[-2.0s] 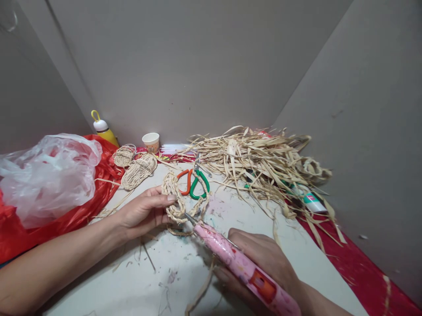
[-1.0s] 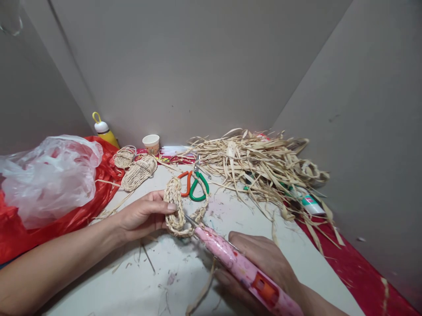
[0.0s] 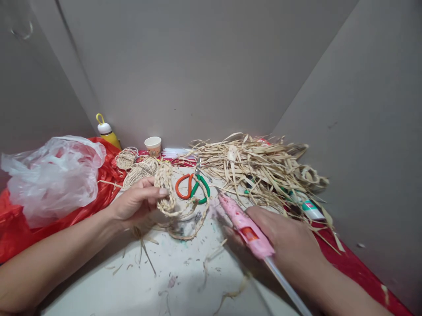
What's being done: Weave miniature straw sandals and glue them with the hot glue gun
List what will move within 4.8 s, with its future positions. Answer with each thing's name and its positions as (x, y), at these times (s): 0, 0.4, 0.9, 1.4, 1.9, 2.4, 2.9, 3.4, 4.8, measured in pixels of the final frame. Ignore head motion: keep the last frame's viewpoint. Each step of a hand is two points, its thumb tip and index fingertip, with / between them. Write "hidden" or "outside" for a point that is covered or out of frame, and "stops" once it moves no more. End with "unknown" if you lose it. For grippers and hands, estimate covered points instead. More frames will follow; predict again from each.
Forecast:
pink hot glue gun: (247, 228) (255, 216) (263, 254) stops
coiled straw sole with loose braid: (166, 187) (106, 149) (127, 176) (154, 194) (167, 207) (169, 211) (171, 215) (169, 213) (169, 206)
left hand: (170, 194)/(163, 196) (123, 156)/(119, 154) (143, 187)/(143, 182) (162, 204)/(165, 199) (177, 218)/(180, 210) (179, 221)/(183, 213) (180, 223)/(186, 215) (180, 223)/(179, 214) (178, 213)/(176, 202)
right hand: (234, 225)/(251, 235) (262, 223)/(260, 218) (174, 213)/(166, 221) (184, 201)/(179, 199) (185, 207)/(184, 203) (181, 213)/(186, 214) (181, 219)/(188, 216) (187, 219)/(186, 215) (187, 211)/(184, 209)

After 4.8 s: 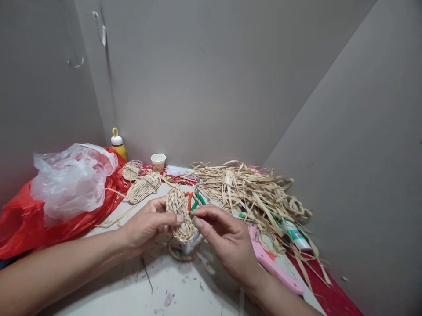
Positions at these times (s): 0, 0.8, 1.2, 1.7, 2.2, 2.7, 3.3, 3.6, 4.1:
coiled straw sole with loose braid: (180, 215) (179, 222) (176, 219) (188, 223) (190, 218) (191, 221) (191, 208) (199, 205) (186, 229)
left hand: (190, 221)/(186, 212) (184, 234)/(191, 229) (181, 227)/(181, 223) (188, 216)/(186, 220) (185, 209)/(179, 217) (186, 215)/(178, 228) (185, 211)/(183, 220) (173, 194)/(175, 190) (179, 217)/(173, 219)
right hand: (196, 221)/(193, 219) (193, 211)/(193, 224) (210, 198)/(208, 204) (199, 212)/(201, 210) (203, 210)/(207, 204) (202, 208)/(199, 203) (197, 212)/(196, 213) (204, 206)/(200, 208) (203, 217)/(191, 221)

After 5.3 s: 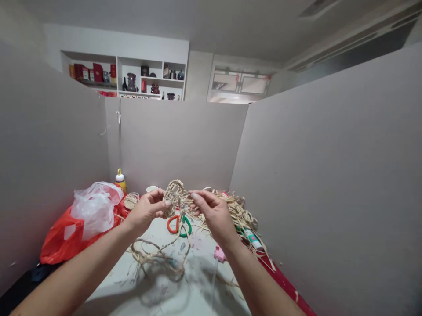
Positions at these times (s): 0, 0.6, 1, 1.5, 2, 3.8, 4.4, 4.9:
coiled straw sole with loose braid: (177, 196) (173, 219) (169, 209) (162, 211) (158, 213) (159, 227) stops
left hand: (173, 202)/(169, 200) (179, 205)/(180, 207) (169, 197)/(168, 199) (167, 204)/(166, 202) (163, 206)/(160, 199) (189, 189)/(186, 183) (195, 222)/(196, 218) (134, 193)/(131, 192)
right hand: (193, 193)/(190, 193) (180, 213)/(182, 217) (178, 218)/(179, 202) (185, 217)/(183, 212) (203, 220)/(202, 212) (191, 192)/(183, 184) (191, 191)/(187, 195) (169, 208)/(169, 223)

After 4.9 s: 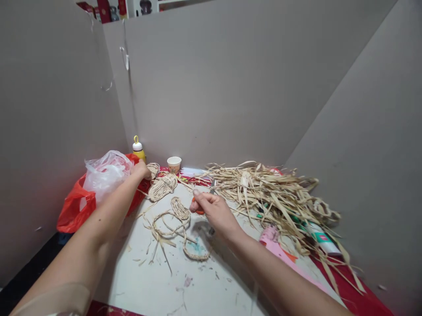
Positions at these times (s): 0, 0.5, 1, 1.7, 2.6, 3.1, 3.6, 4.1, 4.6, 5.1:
miniature straw sandal with strap: (152, 170) (157, 149) (196, 187) (198, 203) (196, 226) (198, 230) (200, 234) (197, 232) (201, 253) (173, 183)
left hand: (150, 164)/(147, 163) (155, 153)/(155, 152) (192, 192)/(190, 184) (191, 209)/(188, 207) (184, 221)/(181, 224) (186, 221)/(184, 222) (185, 228)/(184, 230) (184, 224)/(182, 224) (189, 242)/(187, 242) (163, 182)/(162, 186)
right hand: (192, 190)/(192, 208) (199, 193)/(200, 190) (208, 190)/(207, 199) (205, 202)/(212, 216) (206, 226)/(216, 242) (215, 227)/(214, 233) (217, 227)/(218, 242) (236, 215)/(222, 203) (218, 218)/(217, 220) (250, 203)/(253, 213)

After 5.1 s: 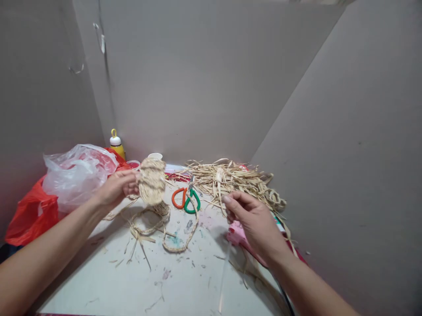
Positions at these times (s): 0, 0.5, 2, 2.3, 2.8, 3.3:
pink hot glue gun: (238, 235) (238, 233) (260, 250) (260, 250) (260, 250) (241, 231)
coiled straw sole with loose braid: (161, 209) (161, 209) (210, 161) (197, 201) (191, 210) (177, 214)
miniature straw sandal with strap: (152, 180) (132, 169) stops
left hand: (143, 179)/(141, 183) (143, 181)/(143, 179) (196, 166)/(185, 152) (189, 202)/(174, 188) (169, 197)/(166, 191) (189, 220)/(179, 226)
right hand: (223, 195)/(225, 205) (247, 234)/(266, 261) (218, 175)/(213, 169) (215, 226)/(204, 213) (202, 217)/(204, 220) (242, 238)/(239, 230)

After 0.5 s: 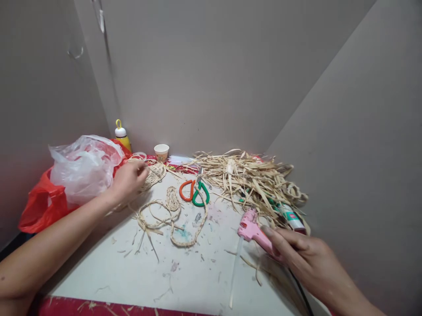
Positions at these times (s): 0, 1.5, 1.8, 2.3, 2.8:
pink hot glue gun: (254, 230) (285, 253) (285, 253) (285, 253) (255, 226)
coiled straw sole with loose braid: (172, 198) (226, 148) (209, 195) (201, 203) (185, 207)
left hand: (149, 173)/(149, 171) (209, 154)/(195, 139) (199, 196)/(182, 180) (176, 190)/(173, 184) (198, 214)/(187, 220)
right hand: (263, 231)/(284, 259) (236, 165)/(229, 159) (230, 223)/(216, 209) (213, 212)/(214, 214) (256, 234)/(252, 225)

